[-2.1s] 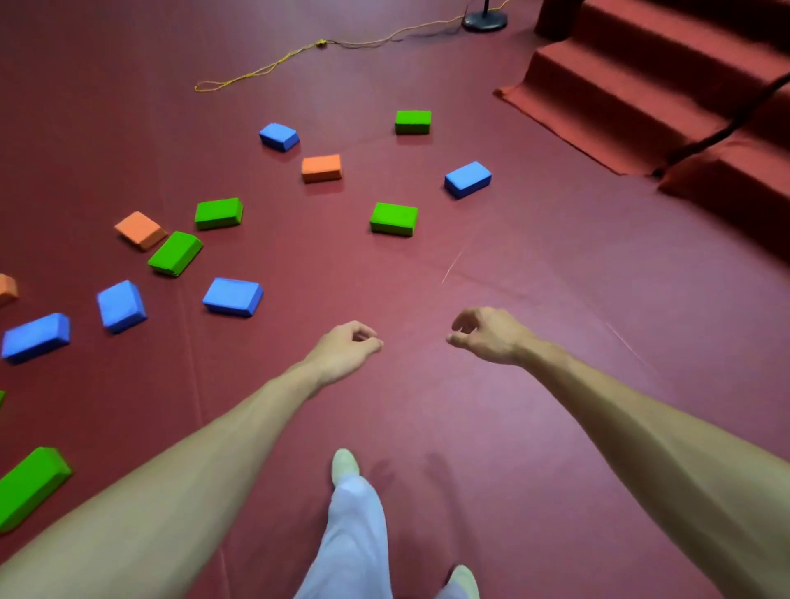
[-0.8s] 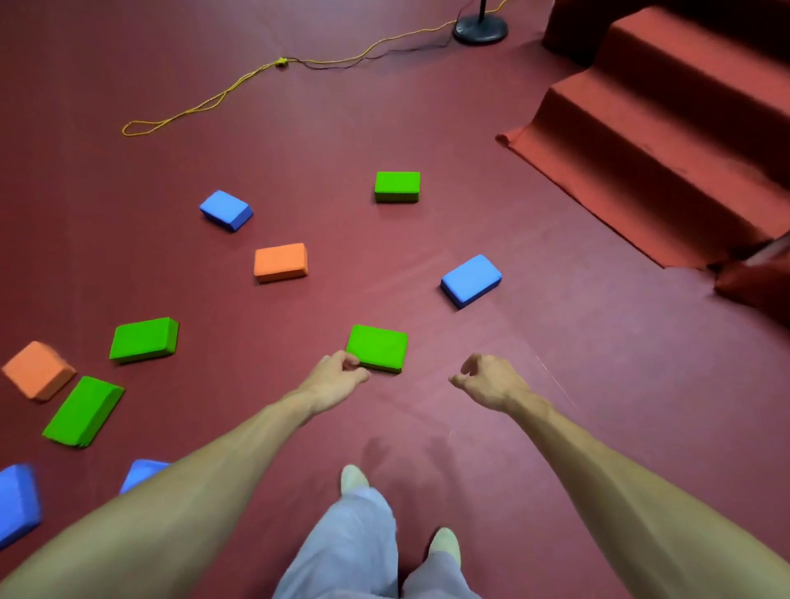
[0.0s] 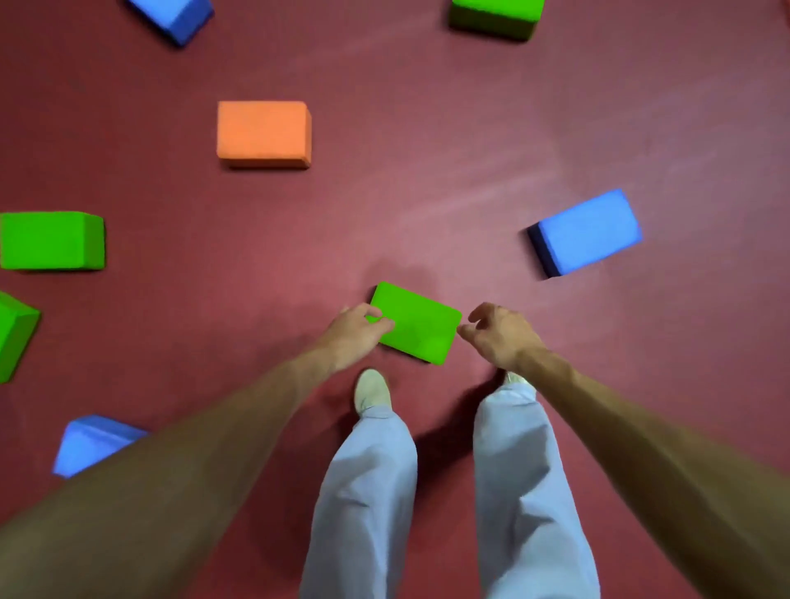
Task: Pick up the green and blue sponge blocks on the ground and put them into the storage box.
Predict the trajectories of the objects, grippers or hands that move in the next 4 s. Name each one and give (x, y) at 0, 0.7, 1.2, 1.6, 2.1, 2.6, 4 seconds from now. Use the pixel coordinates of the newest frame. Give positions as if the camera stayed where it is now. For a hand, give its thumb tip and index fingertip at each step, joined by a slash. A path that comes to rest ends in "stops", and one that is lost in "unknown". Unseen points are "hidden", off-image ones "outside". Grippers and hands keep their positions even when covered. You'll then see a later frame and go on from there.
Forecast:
green sponge block: (415, 322) (415, 324) (479, 246) (513, 221) (520, 224) (529, 253) hidden
blue sponge block: (585, 233) (585, 233) (585, 233) (591, 231) (592, 226) (628, 241) hidden
left hand: (392, 324)/(384, 319) (389, 315)/(366, 312) (489, 248)/(445, 231) (521, 244)/(492, 217) (525, 248)/(497, 222) (534, 267)/(500, 227) unknown
right hand: (459, 325)/(470, 317) (440, 317)/(464, 302) (508, 264)/(513, 259) (564, 249)/(591, 264) (553, 238)/(555, 249) (617, 263)/(634, 272) unknown

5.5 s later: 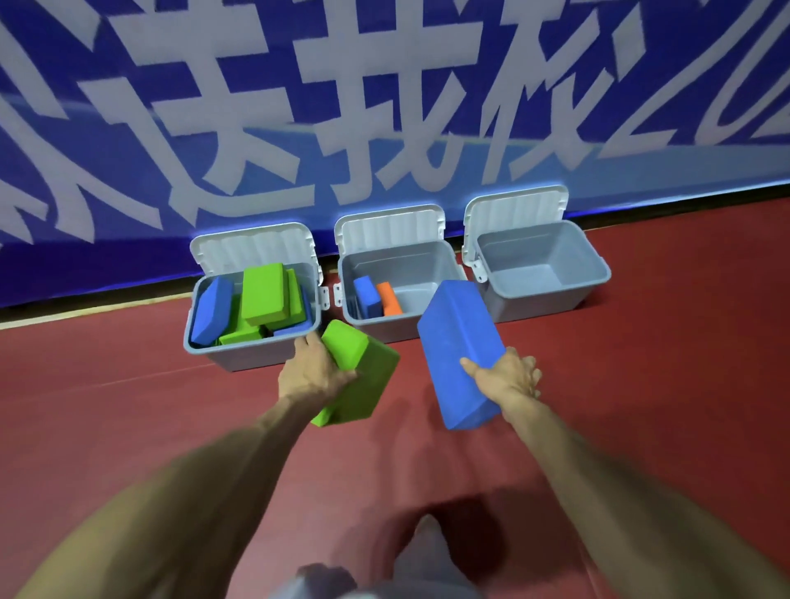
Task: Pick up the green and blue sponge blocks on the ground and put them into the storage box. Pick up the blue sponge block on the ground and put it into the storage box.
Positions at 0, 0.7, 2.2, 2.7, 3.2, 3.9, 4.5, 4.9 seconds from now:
green sponge block: (355, 373) (347, 247) (407, 276) (407, 276) (407, 276) hidden hidden hidden
blue sponge block: (463, 353) (408, 231) (427, 280) (427, 280) (427, 280) hidden hidden hidden
left hand: (364, 370)/(317, 347) (348, 226)/(316, 223) (406, 242)/(404, 245) (385, 173)/(386, 177) (479, 226)/(475, 227) outside unknown
right hand: (463, 358)/(502, 357) (406, 232)/(436, 233) (429, 259)/(431, 263) (424, 202)/(426, 204) (501, 257)/(505, 264) outside unknown

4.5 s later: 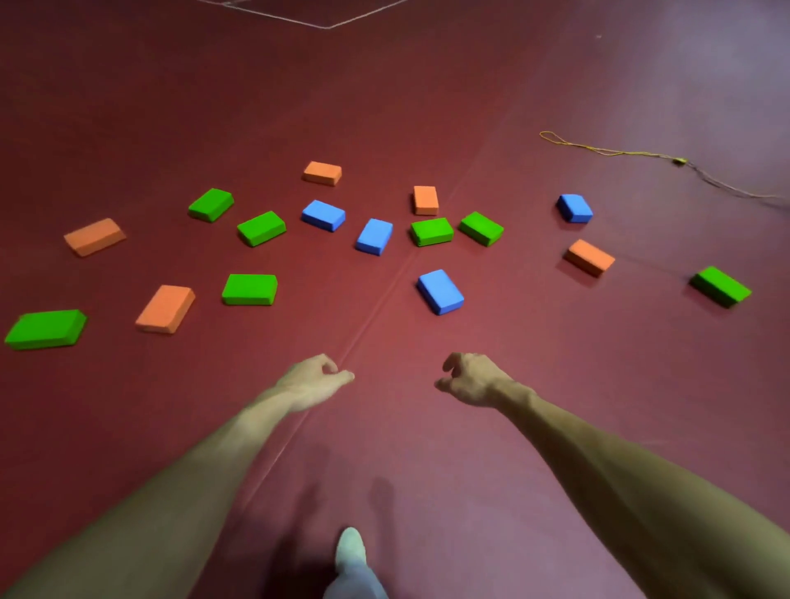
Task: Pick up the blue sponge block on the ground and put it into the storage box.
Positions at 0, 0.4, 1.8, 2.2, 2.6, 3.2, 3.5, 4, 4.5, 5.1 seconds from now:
blue sponge block: (441, 291) (441, 291) (441, 291) (441, 291) (439, 291) (390, 247) (365, 228) (347, 246) (344, 250) (302, 210)
blue sponge block: (374, 236) (374, 236) (374, 236) (374, 236) (374, 236) (374, 236) (374, 236) (374, 236) (370, 231) (320, 195)
left hand: (352, 369)/(339, 371) (412, 273)/(400, 283) (437, 173)/(431, 186) (431, 235)/(430, 238) (423, 276)/(410, 282) (389, 230)/(375, 235) (368, 218)/(346, 223) (346, 237)/(330, 242) (351, 246)/(335, 252) (310, 199)/(298, 222)
right hand: (435, 381)/(446, 371) (467, 295)/(477, 297) (456, 175)/(458, 178) (445, 239)/(445, 241) (437, 278)/(439, 275) (399, 235)/(399, 236) (375, 218)/(377, 221) (369, 236)/(376, 242) (366, 239)/(373, 244) (323, 192)/(330, 196)

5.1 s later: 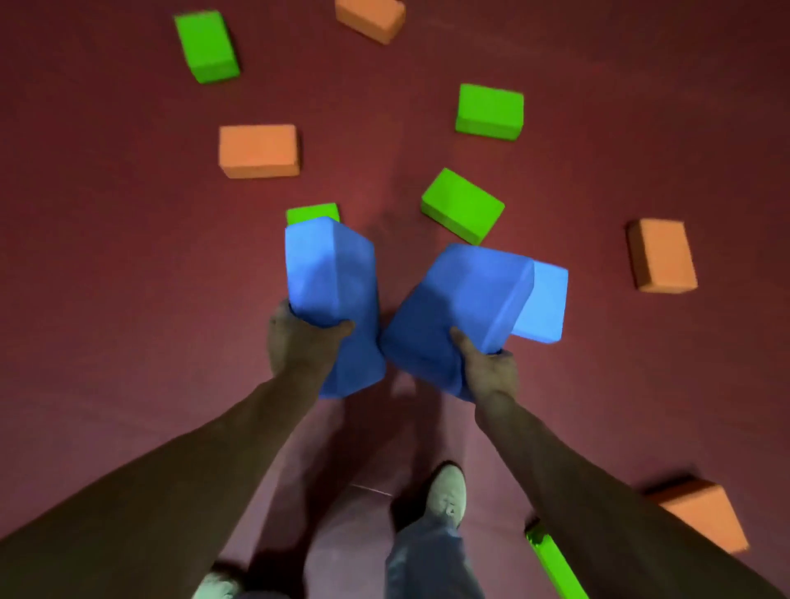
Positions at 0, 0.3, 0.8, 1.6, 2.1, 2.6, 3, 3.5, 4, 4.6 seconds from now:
blue sponge block: (333, 304) outside hidden hidden hidden hidden hidden outside outside outside
blue sponge block: (458, 319) (137, 239) hidden hidden hidden hidden hidden outside outside outside
left hand: (360, 318)/(306, 304) outside unknown
right hand: (453, 329)/(475, 345) (64, 322)/(231, 290) unknown

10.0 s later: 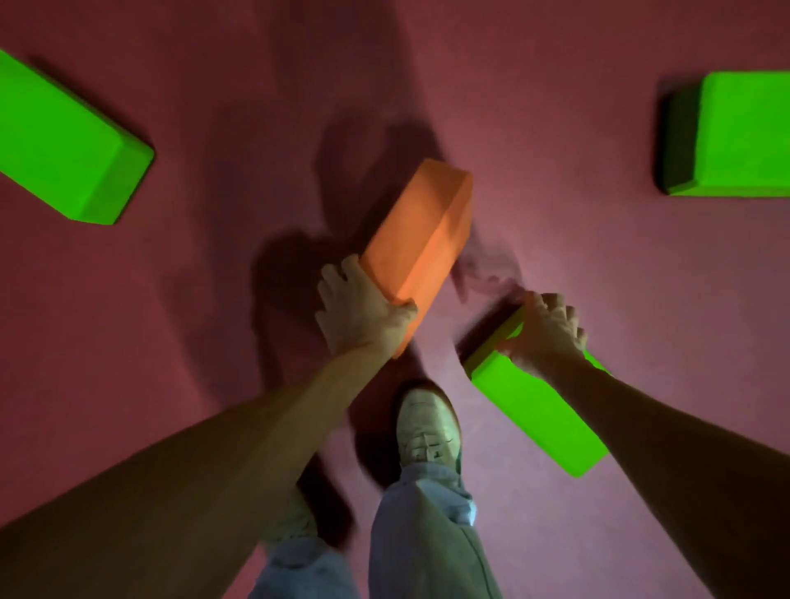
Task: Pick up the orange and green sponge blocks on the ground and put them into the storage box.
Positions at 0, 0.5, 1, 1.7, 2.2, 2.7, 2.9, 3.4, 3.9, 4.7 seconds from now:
orange sponge block: (416, 253) (414, 257) (358, 290) hidden hidden hidden hidden hidden hidden outside
green sponge block: (541, 395) (536, 401) (488, 322) hidden hidden hidden hidden hidden hidden outside
left hand: (414, 302)/(354, 259) (420, 333)/(360, 294) (387, 338)/(297, 328) unknown
right hand: (500, 342)/(521, 291) (508, 387)/(509, 303) (515, 349)/(539, 271) unknown

